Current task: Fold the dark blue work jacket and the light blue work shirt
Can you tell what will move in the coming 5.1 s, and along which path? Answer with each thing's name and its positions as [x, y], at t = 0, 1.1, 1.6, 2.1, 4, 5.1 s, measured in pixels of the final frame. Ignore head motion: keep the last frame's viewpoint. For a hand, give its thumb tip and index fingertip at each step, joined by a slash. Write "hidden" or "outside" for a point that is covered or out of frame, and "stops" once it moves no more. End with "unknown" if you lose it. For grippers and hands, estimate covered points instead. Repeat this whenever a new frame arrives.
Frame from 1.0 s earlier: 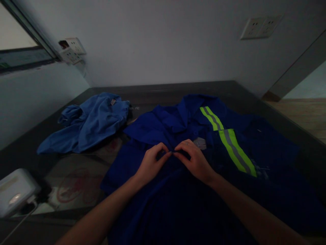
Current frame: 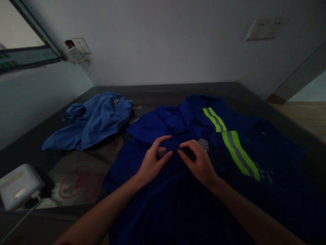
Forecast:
dark blue work jacket: [198, 170] [197, 170] [204, 174] [210, 173] [181, 154] hidden
left hand: [173, 152]/[171, 139] [162, 141]/[162, 136] [146, 134]/[125, 116] [169, 143]/[164, 114] unknown
right hand: [180, 150]/[179, 149] [174, 163]/[172, 163] [176, 200]/[168, 166] [215, 205]/[195, 196] [202, 144]/[202, 133] [188, 156]/[187, 138]

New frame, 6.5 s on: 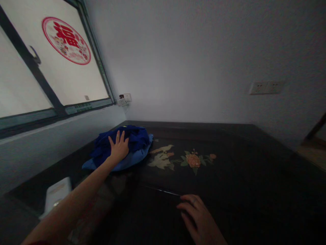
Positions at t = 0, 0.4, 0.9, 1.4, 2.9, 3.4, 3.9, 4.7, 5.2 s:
left hand: [126, 146]/[129, 140] [187, 187]/[181, 198] [186, 191]/[182, 204] [187, 197]/[185, 206] [187, 198]/[186, 208] stops
right hand: [185, 214]/[176, 210] [193, 187]/[189, 177] [186, 198]/[181, 185] [186, 202]/[180, 186] stops

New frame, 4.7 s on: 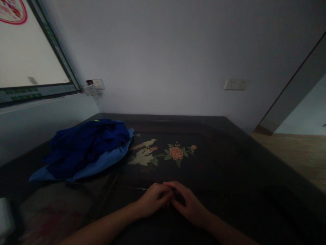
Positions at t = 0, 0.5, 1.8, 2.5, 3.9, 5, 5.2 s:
dark blue work jacket: [88, 146] [88, 146] [88, 146] [88, 146] [89, 144] [105, 122] [170, 128]
left hand: [173, 194]/[170, 204] [173, 194]/[170, 204] [173, 194]/[172, 203] [173, 196]/[172, 204] [81, 130]/[79, 124] [114, 124]/[112, 112] [177, 144]/[181, 127]
right hand: [173, 201]/[165, 185] [173, 200]/[164, 185] [172, 199]/[163, 185] [172, 199]/[162, 185] [133, 152]/[129, 148] [139, 133]/[142, 123] [173, 133]/[171, 125]

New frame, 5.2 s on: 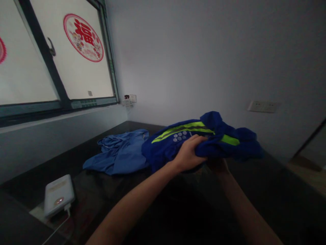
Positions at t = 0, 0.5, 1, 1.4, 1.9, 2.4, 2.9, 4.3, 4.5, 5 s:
dark blue work jacket: [199, 142] outside [222, 182] [195, 188] [189, 192] [191, 192] [186, 183] [198, 226] [199, 229] [196, 222]
left hand: [206, 156]/[209, 141] outside/[324, 213] [182, 173]/[180, 156] [168, 168]/[160, 152] [162, 165]/[166, 157] [189, 226]/[207, 205] [157, 171]/[161, 158] [141, 162]/[146, 152] [170, 175]/[175, 169] [178, 171]/[181, 169]

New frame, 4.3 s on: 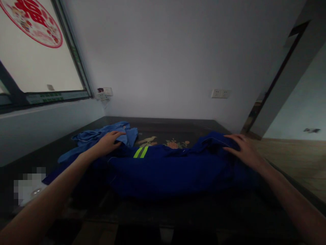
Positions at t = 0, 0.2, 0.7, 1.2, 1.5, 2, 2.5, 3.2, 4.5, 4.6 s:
dark blue work jacket: [168, 171] [169, 172] [169, 174] [168, 174] [166, 172] [170, 166] [170, 175] [166, 181] hidden hidden
left hand: [122, 143]/[126, 136] [148, 149]/[153, 145] [157, 147]/[159, 146] [155, 141]/[155, 136] [141, 140]/[146, 136] [132, 133]/[138, 126] [129, 144]/[136, 142] [125, 172]/[134, 168] unknown
right hand: [224, 147]/[223, 138] [209, 145]/[205, 141] [198, 179]/[190, 177] [192, 153]/[182, 149] [199, 147]/[193, 146] [221, 134]/[216, 121] [211, 172]/[200, 154] [217, 178]/[213, 178] unknown

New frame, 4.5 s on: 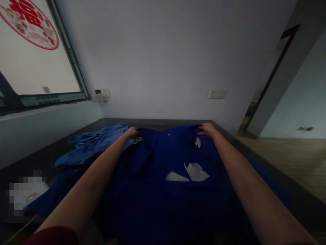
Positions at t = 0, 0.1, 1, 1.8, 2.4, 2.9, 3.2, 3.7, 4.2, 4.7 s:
dark blue work jacket: hidden hidden [169, 166] [170, 156] [168, 163] [170, 165] [170, 163] [171, 170] stops

